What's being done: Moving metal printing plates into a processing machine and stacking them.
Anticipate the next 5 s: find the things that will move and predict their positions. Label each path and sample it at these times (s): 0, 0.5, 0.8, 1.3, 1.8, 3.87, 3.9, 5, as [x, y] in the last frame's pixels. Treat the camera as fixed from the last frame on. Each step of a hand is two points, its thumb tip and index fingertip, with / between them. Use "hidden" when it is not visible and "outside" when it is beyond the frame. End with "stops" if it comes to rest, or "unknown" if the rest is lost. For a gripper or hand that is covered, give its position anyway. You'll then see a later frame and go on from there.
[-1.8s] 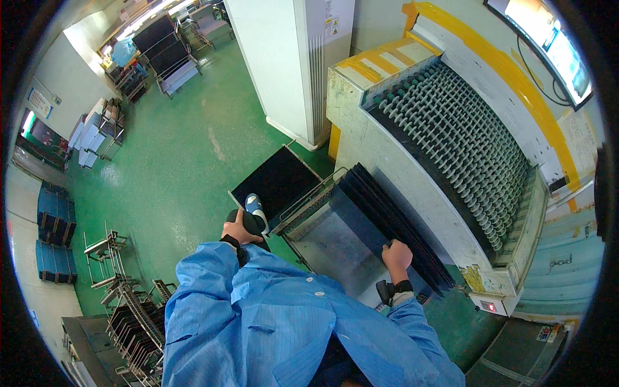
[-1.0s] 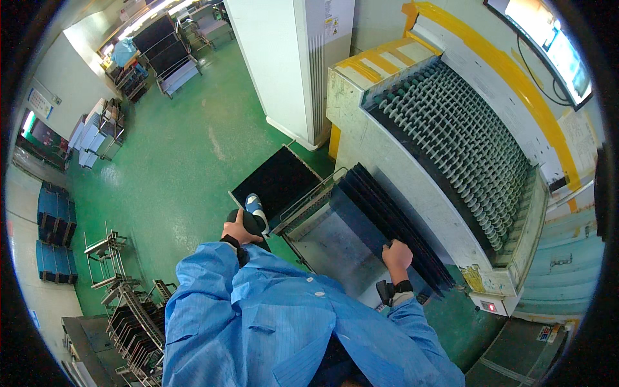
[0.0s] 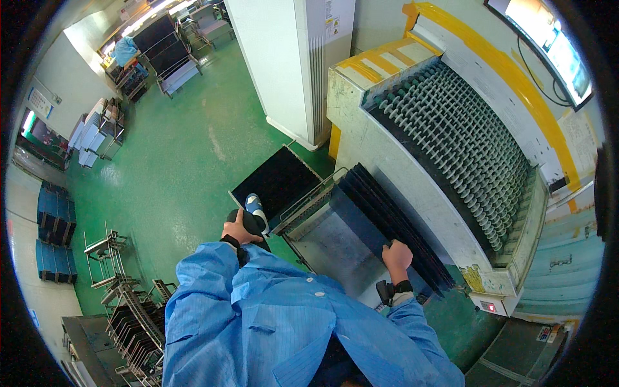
blue printing plate: [377, 237] [377, 237] [377, 237] [377, 237] [377, 236] [399, 207] [404, 200] [479, 130]
right hand: [386, 247]/[393, 242] [386, 247]/[393, 242] [386, 247]/[393, 242] [386, 247]/[392, 245] [386, 246]/[393, 244] [439, 243]/[444, 238] [447, 243]/[452, 238] [482, 148]/[471, 146]

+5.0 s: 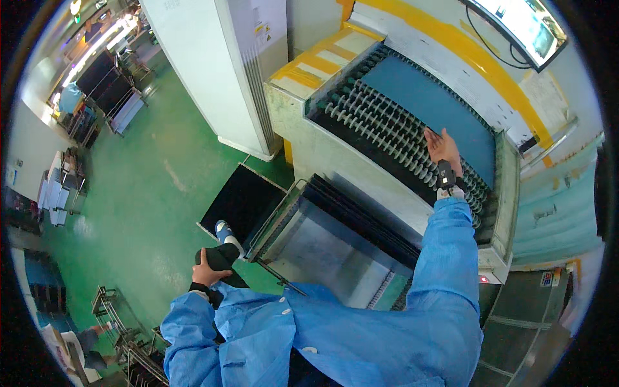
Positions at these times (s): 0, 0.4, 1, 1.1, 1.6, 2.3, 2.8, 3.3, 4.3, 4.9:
blue printing plate: hidden hidden [356, 238] [353, 235] [361, 237] [416, 168] [416, 167] [434, 148] stops
left hand: [229, 275]/[199, 247] [230, 274]/[200, 245] [232, 268]/[204, 238] [231, 267]/[206, 237] [228, 259]/[206, 226] [232, 259]/[209, 227] [235, 261]/[208, 228] [235, 261]/[208, 229] [233, 260]/[208, 229] [220, 258]/[195, 233]
right hand: [444, 129]/[431, 129] [435, 126]/[427, 127] [368, 239]/[369, 233] [366, 246]/[369, 242] [372, 244]/[376, 244] [434, 220]/[436, 217] [419, 206]/[415, 208] [414, 196]/[400, 196] [455, 289]/[452, 285] [464, 277]/[463, 275]

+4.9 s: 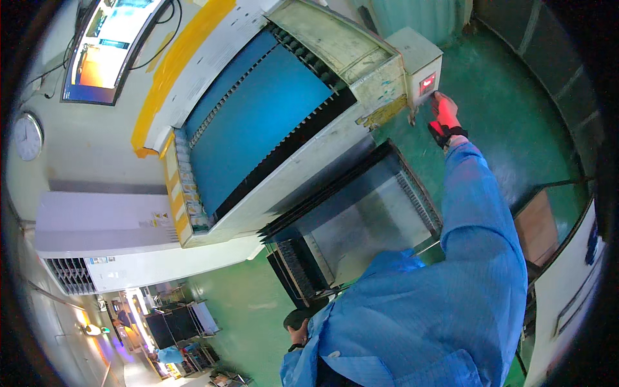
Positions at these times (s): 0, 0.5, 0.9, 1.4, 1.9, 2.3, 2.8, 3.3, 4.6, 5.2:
blue printing plate: hidden hidden hidden hidden hidden hidden hidden [332, 205] [311, 231] [318, 225]
right hand: [435, 91]/[435, 90] [439, 90]/[437, 94] [437, 90]/[436, 94] [437, 90]/[437, 94] [436, 90]/[435, 94] [436, 90]/[434, 93] [438, 90]/[436, 94] [390, 141]/[390, 141] [344, 200]/[336, 191] [330, 198]/[326, 189]

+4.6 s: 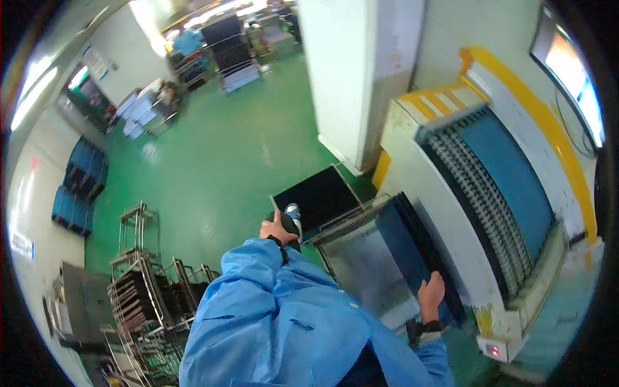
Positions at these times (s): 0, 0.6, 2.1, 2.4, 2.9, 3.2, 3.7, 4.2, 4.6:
blue printing plate: [408, 256] [401, 254] [480, 199] [488, 208] [484, 203] [487, 197] stops
right hand: [424, 282]/[433, 275] [421, 262]/[428, 258] [490, 263]/[493, 260] [489, 254]/[488, 254] [476, 243]/[466, 243] [477, 242]/[467, 242] [475, 241]/[465, 240] [422, 267]/[429, 258] [418, 270]/[426, 260]

